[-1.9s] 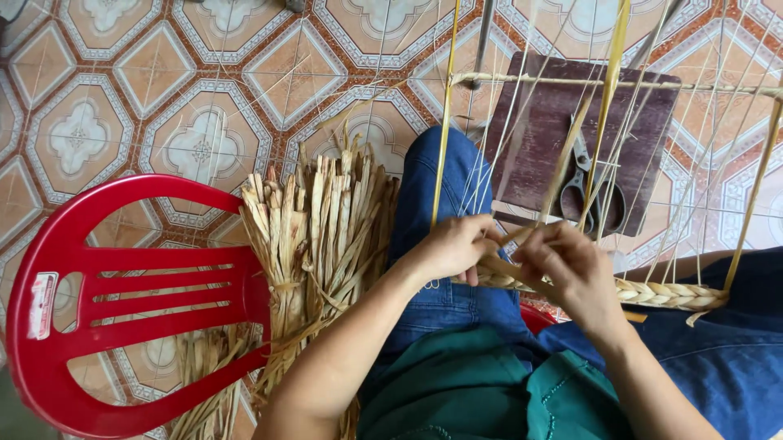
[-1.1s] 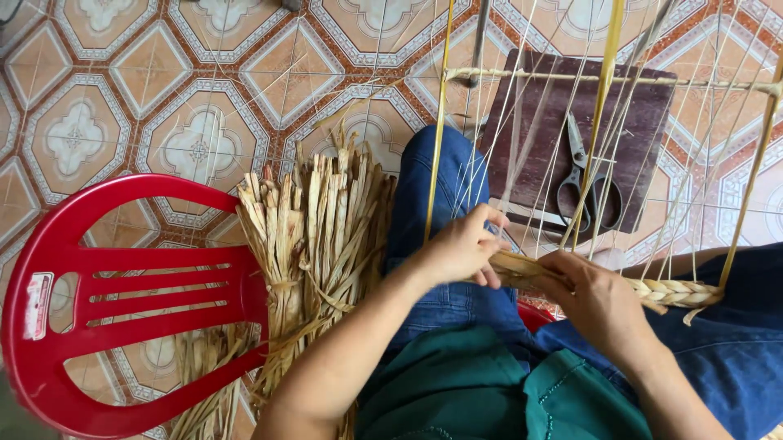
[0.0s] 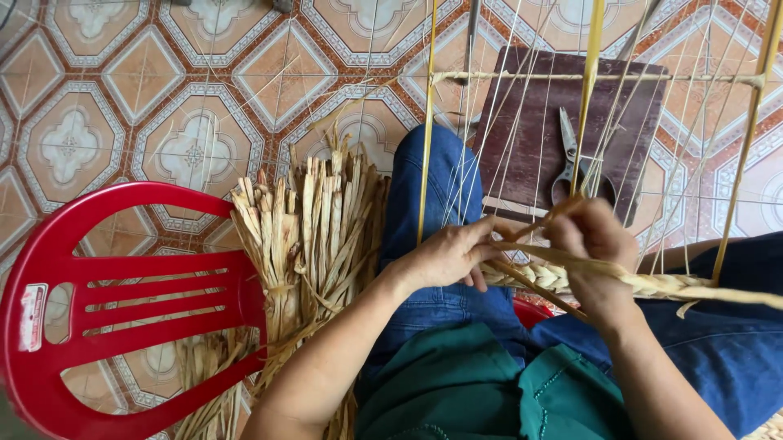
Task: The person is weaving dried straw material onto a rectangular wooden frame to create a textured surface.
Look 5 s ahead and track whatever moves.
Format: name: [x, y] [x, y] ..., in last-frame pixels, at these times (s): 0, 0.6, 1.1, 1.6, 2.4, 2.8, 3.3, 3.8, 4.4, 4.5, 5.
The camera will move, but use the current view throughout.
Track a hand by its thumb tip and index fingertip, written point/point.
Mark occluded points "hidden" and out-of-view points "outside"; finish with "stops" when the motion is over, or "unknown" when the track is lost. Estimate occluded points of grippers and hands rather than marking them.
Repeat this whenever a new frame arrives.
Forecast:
long dried straw strand: [636, 281] [703, 227] [700, 254] [703, 258] [703, 263] [698, 267] [714, 260] [677, 217] [729, 275] [736, 281] [728, 307]
left hand: [504, 248]/[511, 237] [520, 253]/[528, 247] [522, 243]/[509, 220] [515, 245]/[513, 242] [526, 240]/[527, 245] [534, 240]/[527, 215] [545, 259]/[533, 263] [533, 247]/[538, 238] [539, 238]/[543, 244] [534, 235]/[531, 226] [555, 263]/[556, 258]
right hand: [558, 219]/[555, 221] [548, 264]/[562, 246] [549, 302]/[548, 286] [545, 245]/[549, 239] [574, 267]/[586, 261] [571, 288]/[580, 276] [581, 264]/[577, 249] [619, 241]/[600, 243] [576, 271]/[592, 270] [575, 273]/[597, 272] [581, 253]/[582, 237]

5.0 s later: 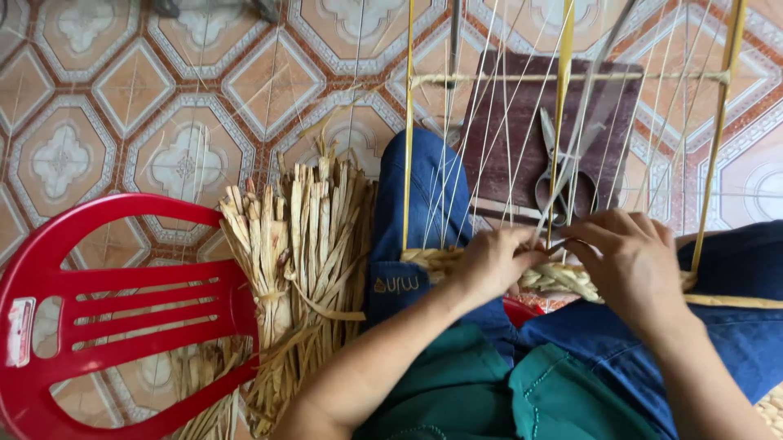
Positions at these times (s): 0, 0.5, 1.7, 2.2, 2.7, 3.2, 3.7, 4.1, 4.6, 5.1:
long dried straw strand: [722, 301] [722, 301] [722, 301] [722, 301] [722, 301] [722, 301] [722, 301] [722, 301] [766, 356] [744, 244]
dried straw strand with brown streak: hidden hidden [347, 229] [348, 272] [513, 296] [758, 332] [739, 316] [736, 309] [755, 296] [749, 303]
left hand: [543, 260]/[544, 254] [540, 240]/[538, 239] [340, 240]/[334, 238] [345, 259]/[355, 253] [376, 227]/[378, 213] [556, 264]/[550, 260] [532, 243]/[534, 250] [533, 234]/[531, 249] [543, 249]/[549, 234] [563, 253]/[560, 251]
right hand: [566, 249]/[568, 233] [561, 233]/[555, 219] [576, 241]/[573, 223] [377, 247]/[370, 247] [669, 237]/[655, 216] [591, 260]/[590, 246] [565, 248]/[565, 243] [556, 248]/[551, 247] [571, 292]/[591, 267] [589, 274]/[575, 259]

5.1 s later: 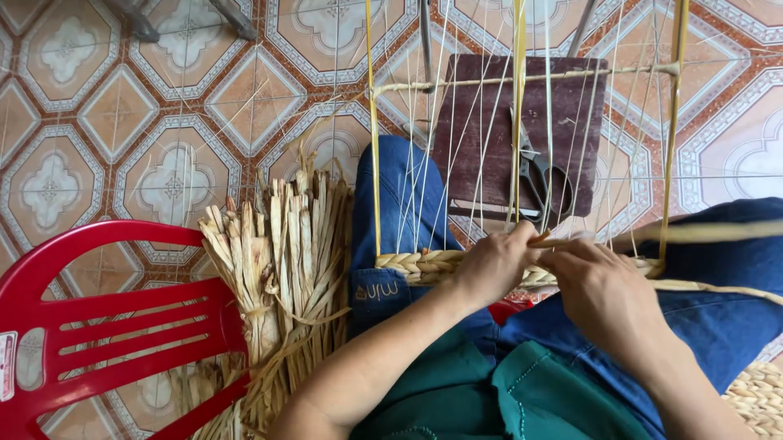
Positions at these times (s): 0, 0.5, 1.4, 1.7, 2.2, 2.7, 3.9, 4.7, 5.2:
rectangular weaving frame with strings and braided straw: [519, 128] [519, 135] [516, 128] [519, 128] [512, 128] [510, 128] [534, 92] stops
long dried straw strand: [685, 233] [648, 138] [662, 235] [669, 230] [667, 213] [671, 207] hidden hidden hidden
dried straw strand with brown streak: [710, 288] [717, 362] [723, 325] [625, 209] [579, 266] [699, 220] hidden hidden hidden
left hand: [532, 250]/[529, 248] [535, 245]/[535, 243] [538, 237]/[539, 233] [545, 248]/[536, 247] [551, 243]/[549, 242] [496, 213]/[487, 187] [380, 118]/[392, 112] [386, 119]/[392, 108] [564, 218]/[561, 193]
right hand: [551, 270]/[539, 256] [603, 226]/[593, 233] [569, 276]/[570, 262] [577, 259]/[570, 252] [598, 240]/[579, 237] [580, 257]/[586, 248] [682, 206]/[697, 187] [592, 261]/[598, 248] [570, 255]/[566, 237]

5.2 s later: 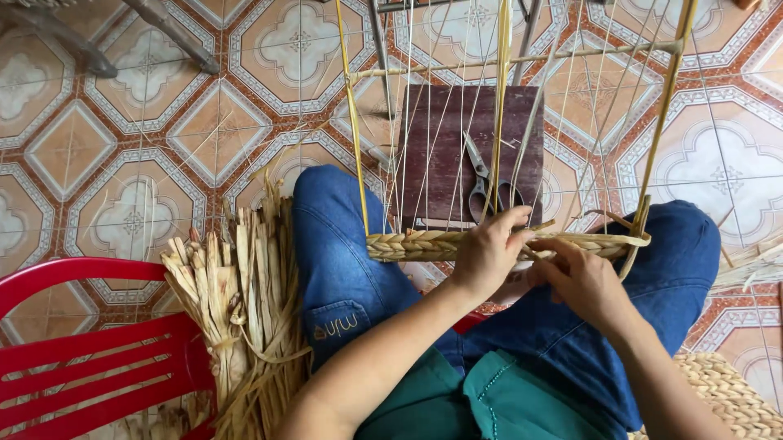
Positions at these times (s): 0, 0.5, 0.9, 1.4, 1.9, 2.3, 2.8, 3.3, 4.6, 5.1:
left hand: [530, 232]/[526, 209] [543, 243]/[543, 240] [531, 236]/[530, 232] [540, 231]/[541, 230] [540, 226]/[542, 222] [546, 223]/[543, 214] [550, 235]/[554, 233] [555, 235]/[553, 233] [553, 219]/[554, 216] [280, 226]/[277, 221]
right hand: [538, 266]/[534, 250] [627, 234]/[630, 218] [565, 240]/[562, 235] [615, 236]/[583, 232] [584, 256]/[595, 252] [555, 271]/[566, 264] [564, 243]/[561, 234] [590, 260]/[583, 245] unknown

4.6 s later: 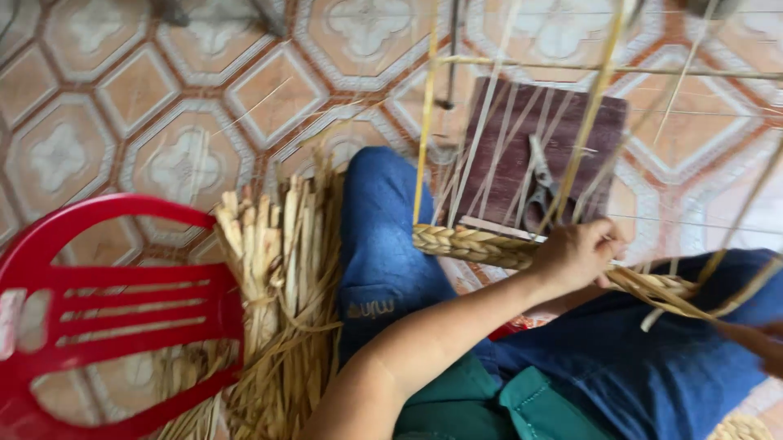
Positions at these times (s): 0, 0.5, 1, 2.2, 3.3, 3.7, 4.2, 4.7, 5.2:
rectangular weaving frame with strings and braided straw: [584, 128] [600, 133] [614, 137] [599, 126] [585, 127] stops
pale dried straw strand: hidden hidden [282, 185] [750, 321] outside [729, 319] outside [695, 363] [649, 298]
left hand: [623, 248]/[623, 244] [338, 196]/[336, 191] [285, 200]/[286, 197] [609, 282]/[611, 273] [623, 266]/[616, 252] [626, 264]/[624, 259] [620, 278]/[622, 266] [625, 268]/[628, 268] [632, 268]/[626, 248]

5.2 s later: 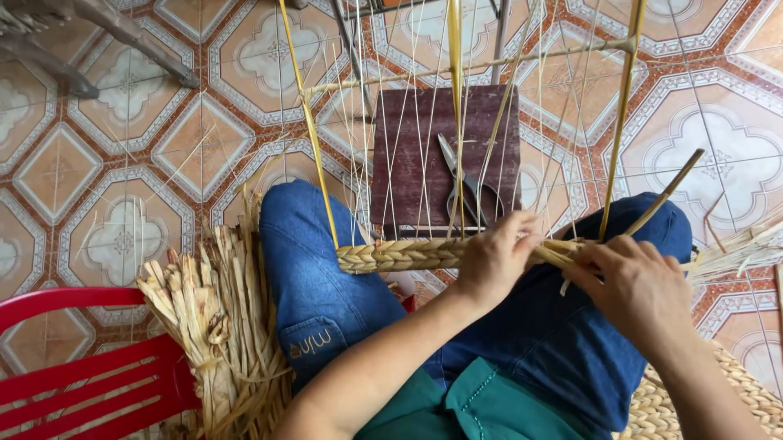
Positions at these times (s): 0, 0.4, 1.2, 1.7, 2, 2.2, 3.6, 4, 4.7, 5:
pale dried straw strand: [563, 259] [558, 256] [605, 186] [668, 201] [641, 246] [603, 241] [604, 258] [619, 232] [622, 205] [635, 211]
left hand: [539, 236]/[529, 219] [546, 222]/[540, 213] [550, 243]/[553, 233] [553, 245]/[553, 233] [560, 234]/[561, 235] [566, 243]/[574, 233] [574, 238]/[583, 243] [580, 240]/[572, 241] [562, 237]/[570, 227] [566, 229]/[563, 225]
right hand: [569, 271]/[587, 258] [565, 268]/[579, 256] [570, 233]/[578, 234] [608, 211]/[615, 206] [636, 237]/[614, 235] [611, 243]/[609, 219] [615, 272]/[617, 259] [634, 234]/[642, 230] [586, 233]/[582, 220] [659, 216]/[643, 214]

